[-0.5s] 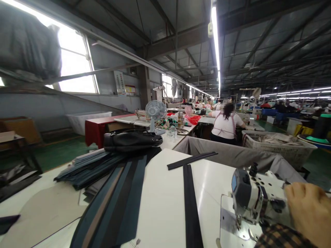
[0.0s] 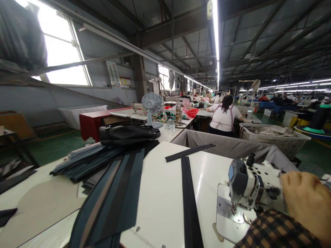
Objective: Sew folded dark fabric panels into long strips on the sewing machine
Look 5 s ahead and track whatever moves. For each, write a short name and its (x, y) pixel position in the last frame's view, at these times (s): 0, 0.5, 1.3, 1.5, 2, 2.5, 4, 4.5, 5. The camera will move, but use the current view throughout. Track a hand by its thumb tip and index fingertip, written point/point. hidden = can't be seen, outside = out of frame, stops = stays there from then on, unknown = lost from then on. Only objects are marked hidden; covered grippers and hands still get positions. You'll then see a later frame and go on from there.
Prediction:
long folded black fabric panel: (190, 205) (190, 205) (190, 205) (190, 205) (190, 205) (190, 205) (195, 202) (175, 218) (158, 221)
left hand: outside/(326, 195) (325, 189)/(325, 190) (319, 179)/(325, 182) (320, 178)/(326, 182) (320, 174)/(324, 179) (322, 174)/(324, 177) (191, 169)/(187, 166) (185, 194)/(183, 191) (163, 220)/(166, 218)

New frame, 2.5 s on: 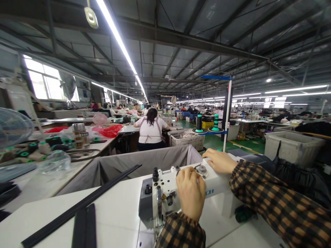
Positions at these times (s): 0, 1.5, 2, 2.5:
long folded black fabric panel: (84, 229) outside outside outside
left hand: (200, 177)/(201, 179) outside/(83, 247) outside unknown
right hand: (210, 162)/(204, 160) (261, 179)/(262, 181) unknown

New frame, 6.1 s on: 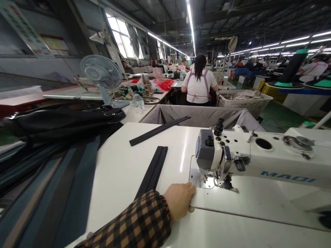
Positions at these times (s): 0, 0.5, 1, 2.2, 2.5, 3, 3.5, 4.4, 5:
long folded black fabric panel: (151, 176) (151, 176) (151, 176) (151, 176) (151, 176) outside outside outside (210, 246)
pink thread snips: hidden hidden (295, 230) (224, 240) (247, 244) (296, 221) stops
left hand: (190, 202)/(192, 200) (205, 241)/outside (200, 244)/outside (203, 190)/(199, 183) (190, 168)/(187, 164) (152, 169)/(150, 166) (183, 228)/(186, 213) (208, 209)/(210, 196) (208, 197)/(210, 186)

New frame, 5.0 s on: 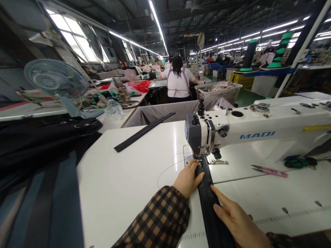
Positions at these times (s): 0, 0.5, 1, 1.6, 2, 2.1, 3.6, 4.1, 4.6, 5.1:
long folded black fabric panel: (210, 205) (210, 203) (209, 204) (210, 207) (209, 205) (209, 204) (207, 202) (210, 210) (225, 229) (227, 239)
left hand: (203, 175)/(203, 166) (202, 172)/(202, 168) (203, 173)/(202, 167) (203, 172)/(201, 168) (203, 174)/(202, 169) (203, 174)/(202, 169) (201, 173)/(202, 168) (202, 174)/(204, 171) (218, 227)/(215, 220) (211, 214)/(208, 189)
right hand: (215, 205)/(212, 187) (215, 201)/(212, 184) (215, 202)/(212, 184) (216, 202)/(212, 184) (216, 205)/(213, 187) (216, 204)/(213, 187) (214, 202)/(211, 185) (213, 200)/(209, 182) (234, 237)/(219, 219) (229, 231)/(217, 210)

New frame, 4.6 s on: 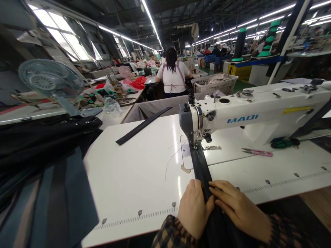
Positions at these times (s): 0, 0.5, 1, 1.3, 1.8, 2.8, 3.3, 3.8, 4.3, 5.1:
long folded black fabric panel: (207, 189) (206, 192) (203, 182) (203, 182) (202, 180) (203, 179) (205, 181) (204, 178) (204, 184) (202, 175)
left hand: (208, 198)/(205, 192) (202, 188)/(200, 169) (201, 186)/(198, 162) (199, 181)/(201, 165) (197, 173)/(201, 163) (198, 164)/(200, 156) (200, 182)/(203, 171) (200, 177)/(203, 168) (198, 163)/(200, 157) (197, 166)/(200, 160)
right hand: (220, 202)/(208, 191) (217, 199)/(207, 184) (215, 197)/(205, 183) (213, 192)/(203, 178) (210, 184)/(201, 171) (207, 175)/(200, 164) (214, 192)/(204, 179) (212, 187)/(202, 174) (205, 170)/(198, 160) (207, 171)/(198, 160)

